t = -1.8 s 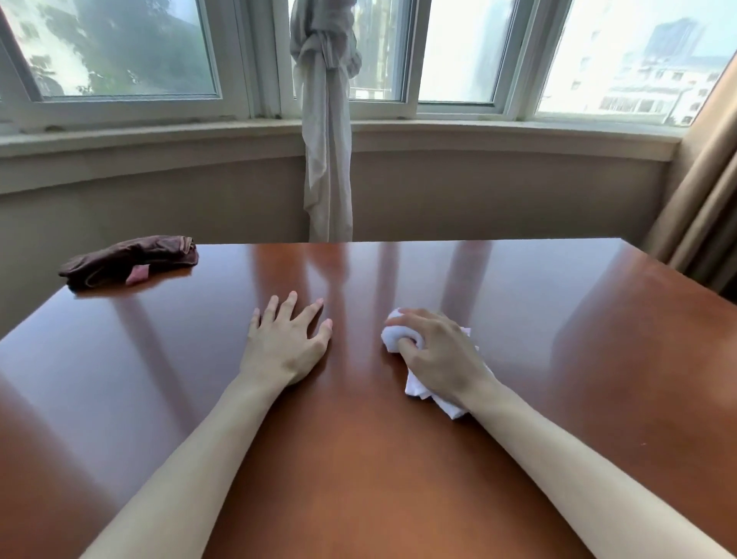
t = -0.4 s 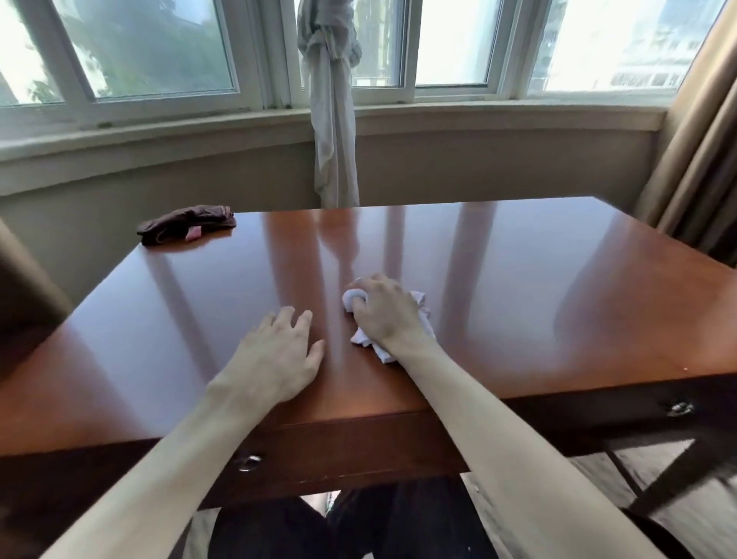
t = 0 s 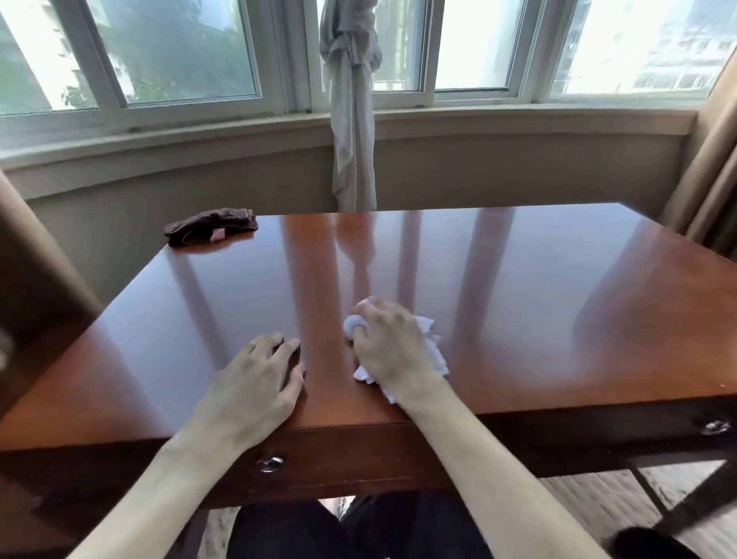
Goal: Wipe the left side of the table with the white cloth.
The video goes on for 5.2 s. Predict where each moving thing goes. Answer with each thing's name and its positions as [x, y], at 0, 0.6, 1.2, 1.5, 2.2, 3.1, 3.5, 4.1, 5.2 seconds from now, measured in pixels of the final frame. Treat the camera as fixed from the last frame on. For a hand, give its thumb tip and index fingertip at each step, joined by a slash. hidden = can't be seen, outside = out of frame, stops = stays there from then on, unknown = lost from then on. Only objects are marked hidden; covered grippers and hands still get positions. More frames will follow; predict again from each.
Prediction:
white cloth: [389, 347] [428, 391] [490, 383] [467, 322] [441, 214] [456, 241] [449, 224] [468, 270] [479, 288]
left hand: [301, 362]/[298, 336] [363, 316]/[369, 292] [418, 359]/[414, 324] [404, 311]/[403, 292] [395, 249]/[384, 233] [394, 252]/[385, 236] stops
right hand: [363, 327]/[353, 337] [407, 367]/[383, 364] [464, 362]/[442, 355] [443, 304]/[431, 304] [432, 207]/[423, 212] [444, 227]/[435, 233] [441, 209]/[436, 213] [451, 252]/[442, 253] [462, 269]/[455, 275]

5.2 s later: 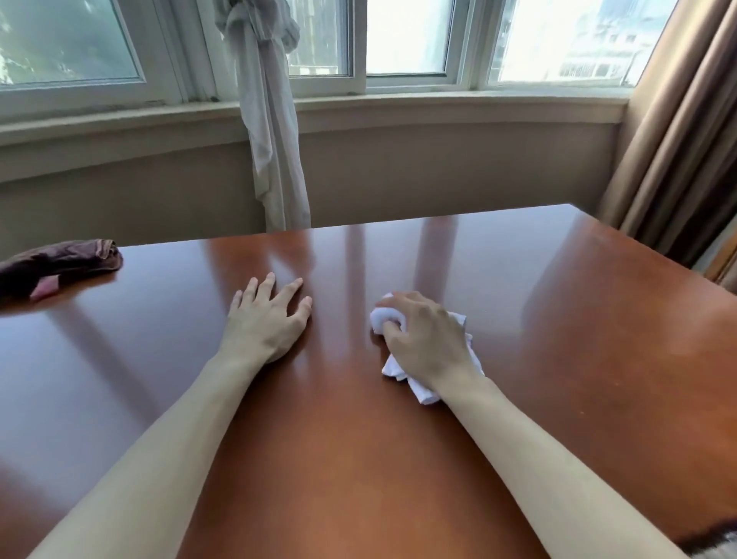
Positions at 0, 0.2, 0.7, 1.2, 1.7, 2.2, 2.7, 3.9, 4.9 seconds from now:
white cloth: [419, 347] [403, 279] [395, 266] [409, 332] [339, 238] [411, 361] [396, 253] [417, 230] [429, 537]
left hand: [307, 300]/[298, 277] [307, 301]/[298, 277] [305, 297]/[297, 275] [304, 300]/[298, 278] [301, 295]/[289, 269] [303, 299]/[289, 276] [301, 297]/[289, 271] [346, 299]/[339, 271] [295, 466]/[290, 398]
right hand: [396, 322]/[387, 330] [387, 259]/[377, 262] [382, 248]/[373, 252] [391, 307]/[373, 308] [328, 227]/[314, 228] [385, 339]/[367, 325] [383, 238]/[375, 239] [407, 219]/[396, 226] [392, 501]/[356, 477]

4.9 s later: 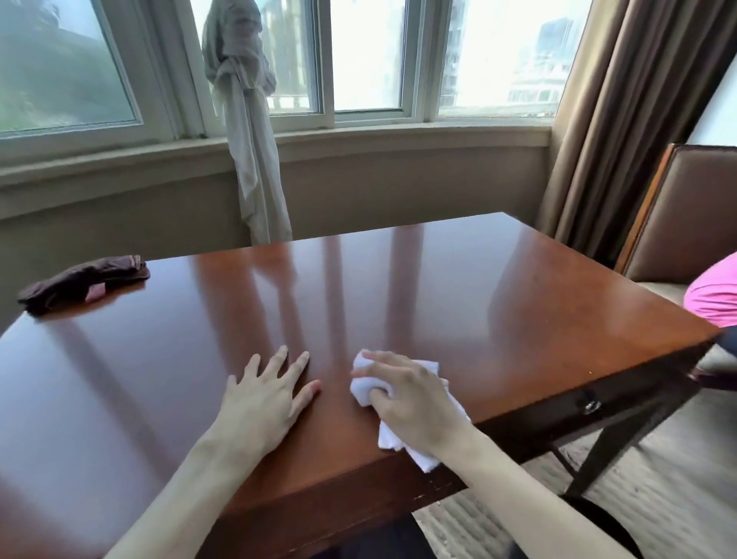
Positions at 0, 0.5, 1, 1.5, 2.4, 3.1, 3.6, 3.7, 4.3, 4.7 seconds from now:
white cloth: [403, 407] [399, 418] [469, 391] [455, 339] [393, 235] [420, 286] [401, 239] [404, 255] [425, 285] [413, 234]
left hand: [315, 383]/[305, 347] [312, 382]/[306, 350] [312, 381]/[305, 346] [313, 380]/[306, 347] [361, 261]/[354, 246] [361, 263]/[353, 252] [362, 258]/[355, 246] stops
right hand: [380, 389]/[356, 381] [377, 392]/[355, 383] [458, 365]/[437, 348] [432, 321]/[418, 320] [384, 224]/[377, 228] [406, 270]/[399, 275] [392, 227]/[386, 232] [395, 239]/[388, 244] [411, 262]/[404, 259] [402, 221]/[400, 225]

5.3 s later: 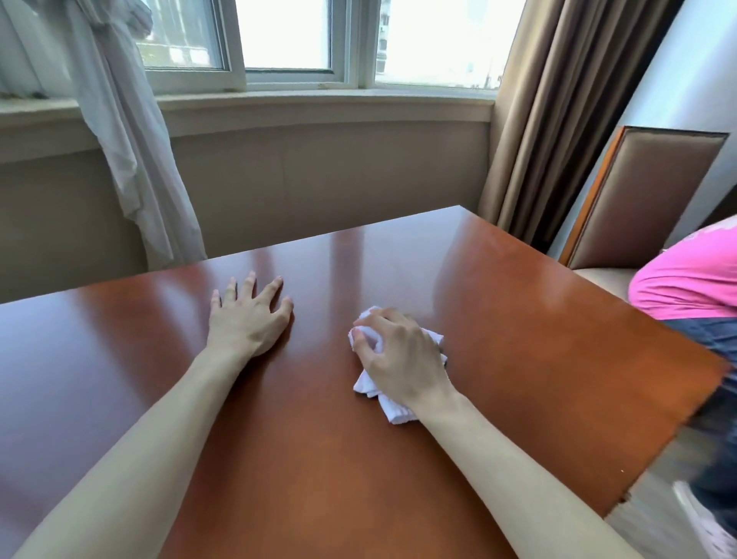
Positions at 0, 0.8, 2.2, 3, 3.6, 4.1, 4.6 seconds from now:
white cloth: [394, 364] [382, 294] [391, 321] [367, 243] [429, 368] [381, 239] [414, 324]
left hand: [286, 300]/[278, 278] [290, 296]/[278, 275] [320, 314]/[310, 288] stops
right hand: [360, 332]/[357, 327] [357, 271]/[356, 276] [366, 304]/[357, 296] [358, 230]/[348, 236] [408, 338]/[394, 337] [371, 226]/[360, 226] [396, 302]/[386, 312]

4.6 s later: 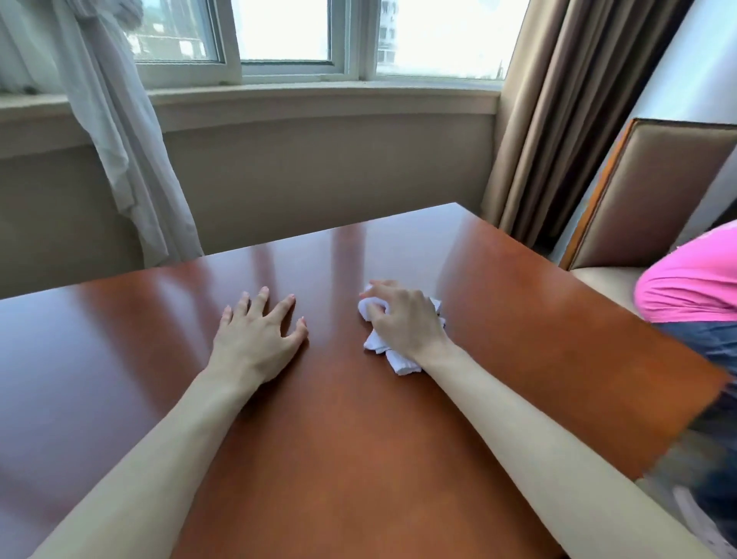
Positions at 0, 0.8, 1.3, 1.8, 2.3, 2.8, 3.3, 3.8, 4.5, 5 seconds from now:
white cloth: [397, 330] [484, 468] [515, 493] [497, 540] [450, 402] [391, 280] [339, 232] [411, 347] [388, 236] [421, 339]
left hand: [301, 320]/[293, 294] [385, 406]/[369, 358] [382, 410]/[368, 362] [381, 408]/[367, 360] [360, 375]/[356, 335] [297, 295]/[290, 269] [295, 291]/[288, 264] [297, 296]/[291, 275] [355, 297]/[352, 269] [348, 298]/[346, 273]
right hand: [378, 307]/[368, 316] [465, 435]/[431, 416] [493, 449]/[462, 436] [471, 507]/[429, 473] [429, 361]/[411, 357] [380, 253]/[374, 261] [328, 220]/[320, 224] [394, 321]/[382, 327] [378, 224]/[367, 225] [400, 316]/[382, 317]

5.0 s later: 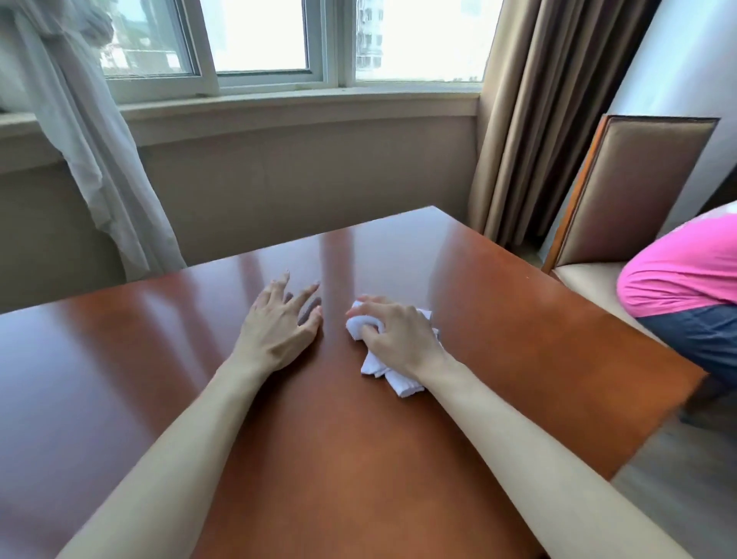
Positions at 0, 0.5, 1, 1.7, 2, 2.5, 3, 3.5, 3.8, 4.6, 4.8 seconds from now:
white cloth: [390, 348] [378, 285] [372, 284] [388, 285] [373, 242] [414, 385] [381, 247] [422, 374] [429, 369] [402, 298] [437, 379]
left hand: [318, 310]/[316, 284] [312, 309]/[309, 281] [310, 306]/[305, 282] [312, 310]/[307, 286] [312, 304]/[308, 282] [343, 318]/[334, 293] [341, 318]/[335, 288] [339, 320]/[332, 294] stops
right hand: [367, 327]/[351, 327] [362, 266]/[355, 275] [356, 264]/[345, 271] [373, 264]/[363, 268] [360, 228]/[350, 233] [401, 359]/[369, 349] [368, 235]/[360, 241] [405, 351]/[378, 340] [415, 342]/[390, 339] [386, 278]/[371, 280] [422, 356]/[393, 348]

